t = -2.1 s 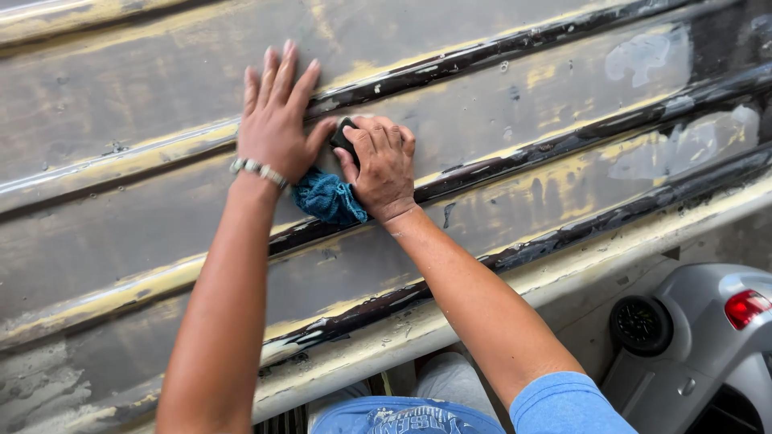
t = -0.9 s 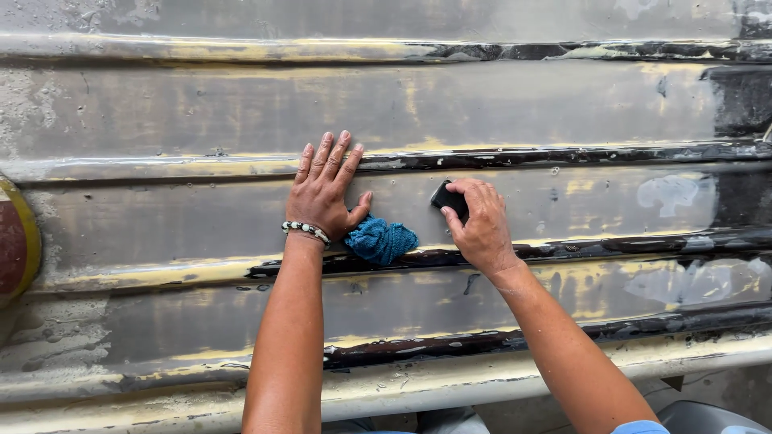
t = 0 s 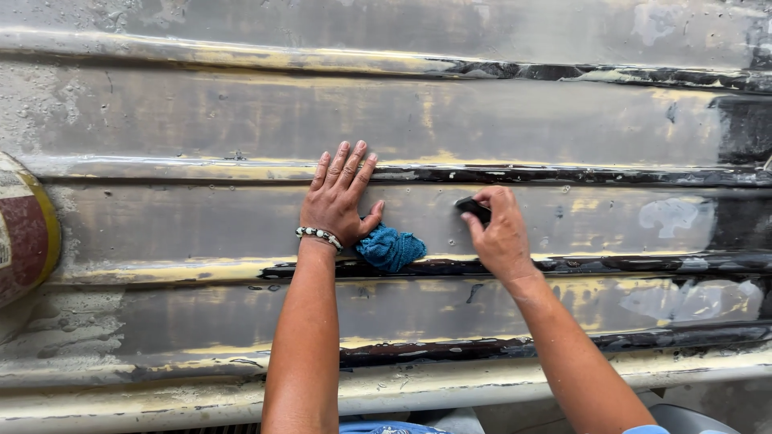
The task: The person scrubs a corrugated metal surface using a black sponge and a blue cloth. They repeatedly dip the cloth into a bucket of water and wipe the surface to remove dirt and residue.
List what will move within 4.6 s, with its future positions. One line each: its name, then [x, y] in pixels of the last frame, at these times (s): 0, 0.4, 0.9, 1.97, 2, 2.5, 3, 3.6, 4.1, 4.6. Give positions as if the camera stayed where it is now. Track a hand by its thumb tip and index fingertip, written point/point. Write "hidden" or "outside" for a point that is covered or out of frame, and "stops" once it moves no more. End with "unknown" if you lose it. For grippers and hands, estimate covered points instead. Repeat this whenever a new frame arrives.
black sponge: [473, 210] [414, 186] [399, 190] [432, 185] [456, 184] [530, 184] [523, 184] [432, 164] [380, 178] [337, 170]
left hand: [379, 201]/[375, 155] [377, 202]/[372, 154] [379, 201]/[374, 152] [377, 201]/[372, 154] [376, 200]/[371, 154] [377, 201]/[371, 153] [376, 200]/[367, 152] [338, 219]/[310, 164] [317, 223]/[272, 179] [314, 219]/[267, 179]
right hand: [466, 216]/[480, 194] [417, 191]/[411, 177] [420, 188]/[409, 179] [462, 188]/[450, 178] [473, 187]/[460, 177] [515, 189]/[509, 181] [515, 188]/[509, 178] [424, 179]/[425, 166] [369, 183]/[368, 169] [328, 185]/[328, 165]

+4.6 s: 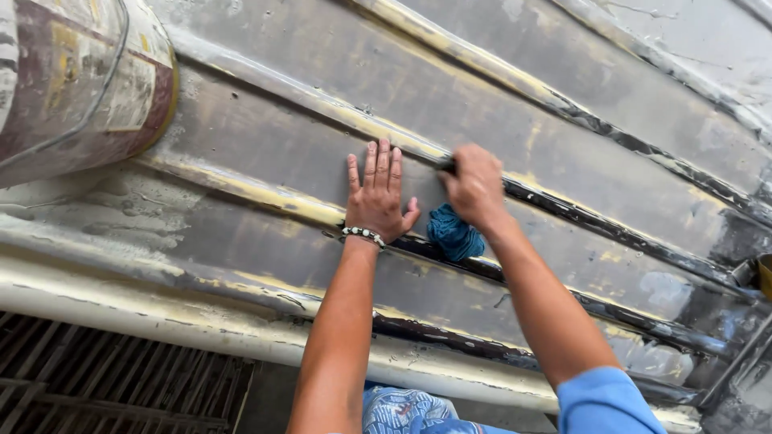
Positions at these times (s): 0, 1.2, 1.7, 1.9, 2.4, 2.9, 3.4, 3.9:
black sponge: [449, 165] [431, 158] [407, 156] [444, 170] [470, 171] [429, 156] [428, 140] [423, 120]
left hand: [409, 202]/[388, 149] [408, 200]/[388, 146] [411, 203]/[391, 149] [410, 203]/[398, 149] [390, 200]/[381, 157] [393, 194]/[371, 145] [392, 189]/[374, 150] [392, 186]/[377, 150]
right hand: [432, 176]/[444, 158] [415, 167]/[421, 151] [409, 166]/[418, 151] [437, 179]/[448, 161] [464, 181]/[472, 164] [416, 158]/[424, 142] [412, 143]/[419, 122] [415, 133]/[417, 109]

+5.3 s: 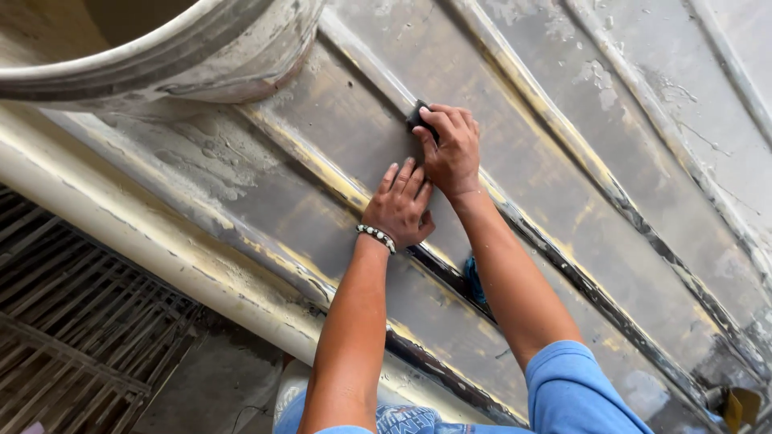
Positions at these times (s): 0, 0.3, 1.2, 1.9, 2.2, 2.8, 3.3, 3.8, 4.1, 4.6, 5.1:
black sponge: [422, 119] [428, 126] [494, 207] [497, 204] [486, 199] [497, 212] [511, 218] [533, 206] [566, 165] [571, 163] [570, 169]
left hand: [428, 214]/[429, 178] [429, 213]/[429, 178] [424, 214]/[428, 184] [387, 228]/[384, 186] [358, 245]/[326, 197] [419, 217]/[413, 171] [485, 160]/[484, 111] [488, 157]/[491, 109] [487, 157]/[490, 112] [485, 156]/[489, 115] [484, 160]/[488, 119]
right hand: [419, 132]/[424, 116] [426, 143]/[432, 128] [482, 211]/[500, 200] [482, 203]/[502, 195] [476, 199]/[497, 189] [479, 213]/[505, 201] [495, 218]/[514, 210] [512, 205]/[534, 203] [547, 174]/[570, 167] [553, 176]/[581, 157] [561, 182]/[581, 163]

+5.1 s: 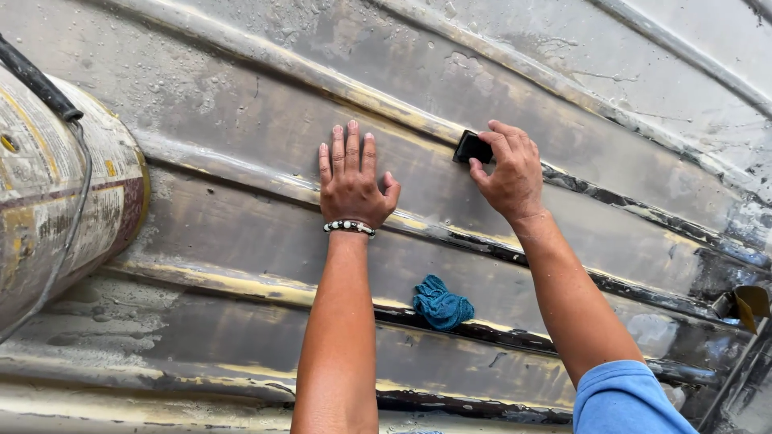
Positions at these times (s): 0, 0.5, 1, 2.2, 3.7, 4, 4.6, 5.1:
black sponge: [474, 148] [465, 155] [461, 153] [475, 139] [538, 164] [540, 179] [517, 168] [498, 147]
left hand: [384, 176]/[367, 134] [383, 176]/[365, 134] [381, 176]/[365, 134] [391, 174]/[363, 116] [399, 175]/[367, 121] [400, 175]/[370, 121] [398, 172]/[366, 118] [399, 171]/[365, 117]
right hand: [475, 161]/[484, 136] [466, 166]/[475, 140] [461, 166]/[471, 142] [402, 120]/[427, 92] [519, 168]/[540, 154] [530, 188]/[543, 166] [503, 170]/[512, 156] [481, 152]/[489, 137]

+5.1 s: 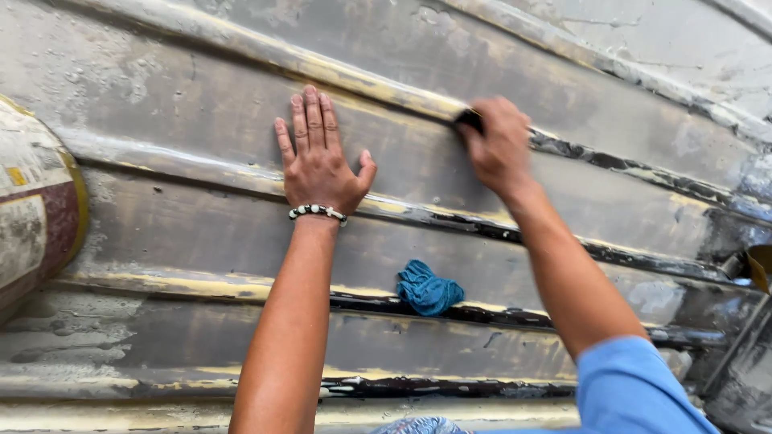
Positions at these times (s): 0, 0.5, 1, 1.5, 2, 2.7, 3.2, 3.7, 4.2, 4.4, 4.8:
black sponge: [470, 122] [434, 116] [398, 107] [439, 127] [466, 142] [402, 97] [410, 121] [458, 139] [459, 134] [519, 153] [456, 138]
left hand: [360, 154]/[315, 95] [357, 158]/[315, 96] [359, 158]/[313, 96] [360, 159]/[316, 98] [361, 158]/[317, 97] [366, 153]/[343, 94] [380, 146]/[341, 93] [403, 130]/[333, 89] [397, 129]/[329, 88] [397, 127]/[330, 86] [388, 129]/[336, 88]
right hand: [455, 128]/[462, 109] [435, 133]/[435, 102] [408, 122]/[410, 94] [434, 136]/[441, 105] [447, 138]/[452, 112] [403, 106]/[410, 91] [421, 130]/[416, 108] [469, 146]/[464, 124] [457, 141]/[458, 114] [502, 155]/[508, 128] [448, 143]/[453, 115]

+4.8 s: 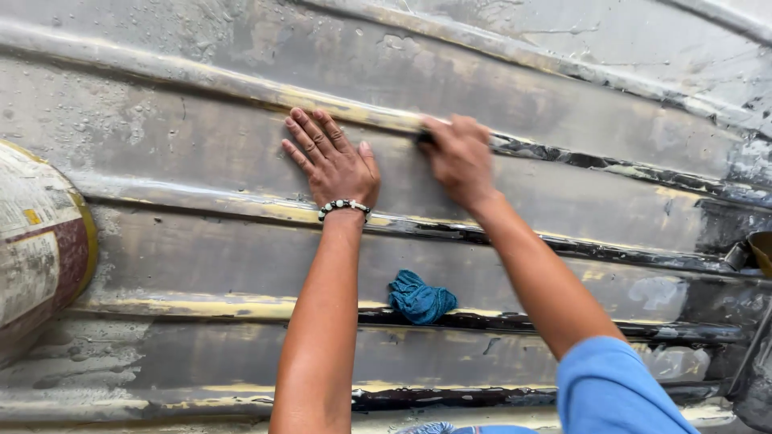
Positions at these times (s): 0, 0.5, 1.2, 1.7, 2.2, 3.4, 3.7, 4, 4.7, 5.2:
black sponge: [428, 140] [444, 143] [357, 121] [367, 121] [348, 115] [326, 113] [441, 136] [401, 184] stops
left hand: [367, 140]/[314, 107] [365, 139]/[310, 106] [365, 138]/[311, 106] [353, 165]/[310, 107] [324, 154]/[300, 112] [325, 162]/[297, 110] stops
right hand: [425, 146]/[425, 119] [433, 148]/[437, 122] [371, 132]/[369, 102] [383, 134]/[383, 108] [362, 120]/[360, 90] [347, 119]/[344, 86] [437, 147]/[442, 114] [427, 168]/[435, 130] [388, 124]/[417, 80] [333, 115]/[361, 61]

